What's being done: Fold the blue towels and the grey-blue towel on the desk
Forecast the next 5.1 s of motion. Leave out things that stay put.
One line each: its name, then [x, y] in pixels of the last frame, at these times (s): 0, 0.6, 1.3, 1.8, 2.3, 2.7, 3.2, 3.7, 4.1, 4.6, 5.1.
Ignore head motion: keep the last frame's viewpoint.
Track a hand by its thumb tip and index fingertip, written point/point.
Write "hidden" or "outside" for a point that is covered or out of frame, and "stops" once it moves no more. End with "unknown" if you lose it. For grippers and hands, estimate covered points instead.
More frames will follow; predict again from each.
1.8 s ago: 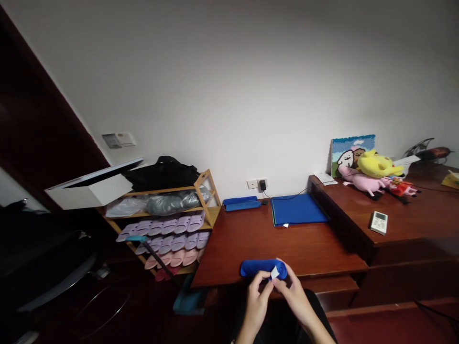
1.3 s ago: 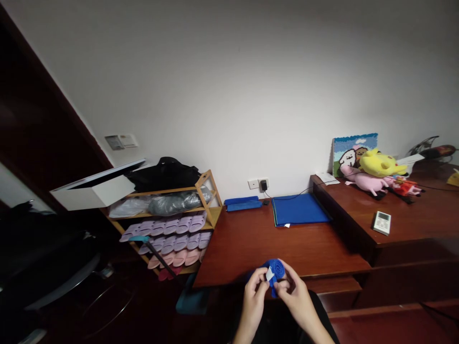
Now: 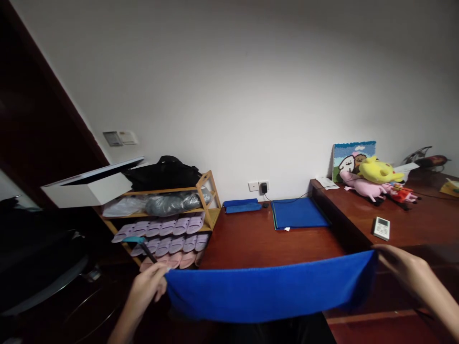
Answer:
royal blue towel: [273, 291] [263, 223] [265, 260] [264, 261] [267, 257] stops
left hand: [172, 263]/[171, 270] [176, 231]/[179, 231] [200, 286]/[203, 287] [213, 254]/[216, 252] [222, 247]/[220, 240] [224, 243]/[223, 236] stops
right hand: [377, 256]/[375, 249] [353, 216]/[350, 212] [338, 280]/[333, 279] [304, 236]/[303, 232] [306, 242]/[308, 234] [270, 237]/[272, 230] [295, 240]/[297, 233] [308, 237]/[308, 232] [255, 242]/[257, 234] [311, 238]/[313, 232] [260, 241]/[261, 234]

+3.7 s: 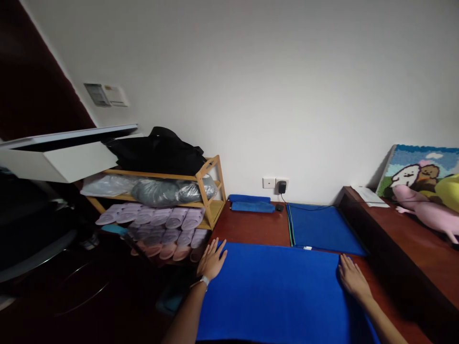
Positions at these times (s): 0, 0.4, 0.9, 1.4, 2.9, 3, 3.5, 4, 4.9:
left hand: [225, 251]/[225, 240] [225, 251]/[225, 240] [225, 250]/[225, 240] [225, 251]/[225, 240] [225, 251]/[225, 240] [225, 251]/[225, 240] [231, 258]/[232, 246] [242, 288]/[243, 270] [214, 290]/[216, 272]
right hand: [336, 266]/[334, 256] [266, 260]/[267, 247] [340, 268]/[340, 257] [273, 260]/[274, 248] [295, 265]/[298, 252] [317, 267]/[320, 255] [310, 274]/[311, 259] [266, 293]/[269, 274] [274, 302]/[275, 279]

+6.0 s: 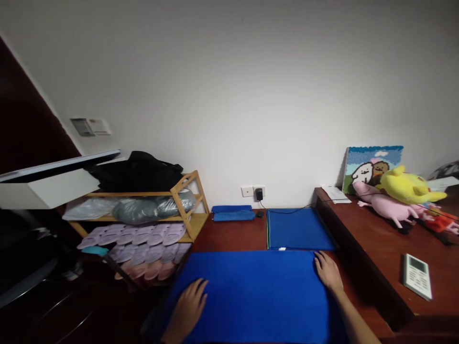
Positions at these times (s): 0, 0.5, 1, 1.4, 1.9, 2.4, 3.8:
royal blue towel: [255, 294] [255, 294] [254, 289] [230, 298] [206, 304] [211, 302] [242, 324]
left hand: [208, 295]/[212, 283] [350, 334]/[352, 333] [332, 333]/[330, 323] [250, 329]/[245, 337] outside outside [144, 323]/[173, 304]
right hand: [317, 258]/[315, 252] [319, 257]/[316, 252] [317, 252]/[316, 252] [262, 239]/[260, 239] [187, 260]/[186, 261] [190, 263]/[188, 264] [312, 308]/[292, 285]

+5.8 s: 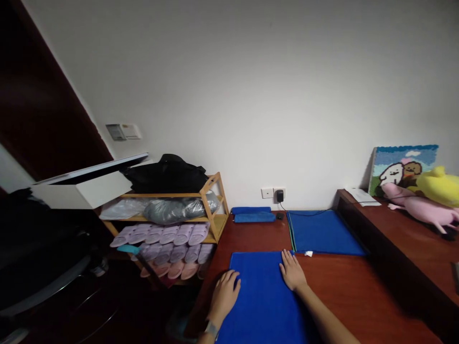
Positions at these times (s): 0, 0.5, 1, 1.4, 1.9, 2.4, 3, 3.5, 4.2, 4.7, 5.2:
left hand: [237, 278]/[240, 274] [242, 263]/[241, 252] [245, 257]/[244, 248] [274, 258]/[274, 247] [238, 254]/[237, 244] [261, 259]/[260, 249] [234, 257]/[234, 246] [271, 278]/[269, 263] [233, 275]/[230, 263] [274, 302]/[270, 281] [227, 301]/[223, 284]
right hand: [279, 262]/[282, 251] [274, 260]/[277, 249] [272, 255]/[277, 244] [275, 259]/[276, 247] [273, 256]/[278, 246] [274, 258]/[279, 247] [273, 266]/[278, 254] [274, 269]/[278, 257] [275, 293]/[282, 276] [277, 296]/[281, 279] [278, 291]/[281, 275]

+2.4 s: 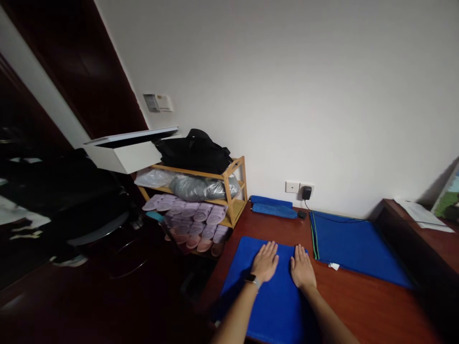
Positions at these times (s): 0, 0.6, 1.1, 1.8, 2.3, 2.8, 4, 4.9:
royal blue towel: [268, 290] [268, 290] [268, 290] [268, 290] [268, 290] [268, 290] [268, 290] [260, 305]
stack of folded blue and green towels: [356, 246] [356, 246] [356, 246] [356, 246] [356, 246] [356, 246] [374, 290] [409, 328]
left hand: [278, 256]/[277, 244] [249, 246]/[249, 235] [287, 280]/[286, 262] [247, 265]/[244, 251] [289, 308]/[286, 283] [238, 290]/[236, 270] [225, 290]/[225, 272] [196, 325]/[210, 315]
right hand: [292, 258]/[297, 247] [290, 267]/[296, 255] [291, 271]/[296, 258] [290, 297]/[298, 280] [292, 301]/[297, 283] [294, 298]/[298, 279] [342, 310]/[345, 290] outside

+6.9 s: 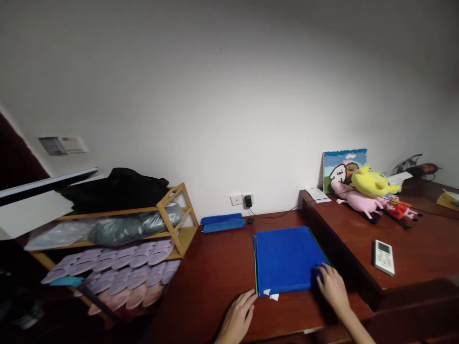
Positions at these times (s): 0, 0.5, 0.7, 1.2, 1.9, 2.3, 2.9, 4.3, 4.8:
royal blue towel: [289, 258] [294, 256] [292, 248] [285, 230] stops
stack of folded blue and green towels: [255, 262] [254, 263] [255, 254] [258, 236] stops
grey-blue towel: [224, 226] [224, 226] [224, 226] [224, 226] [224, 226] [216, 229] [207, 300] [195, 339] outside
left hand: [251, 306]/[259, 294] [179, 297]/[180, 286] [181, 297]/[181, 287] [180, 298]/[181, 287] [179, 299]/[180, 289] [177, 303]/[180, 291] [174, 301]/[179, 292] outside outside
right hand: [318, 274]/[315, 269] [272, 283]/[273, 266] [273, 269]/[274, 255] [273, 245]/[273, 235] [256, 250]/[253, 243] [238, 233]/[238, 226] [223, 343]/[224, 328] outside outside

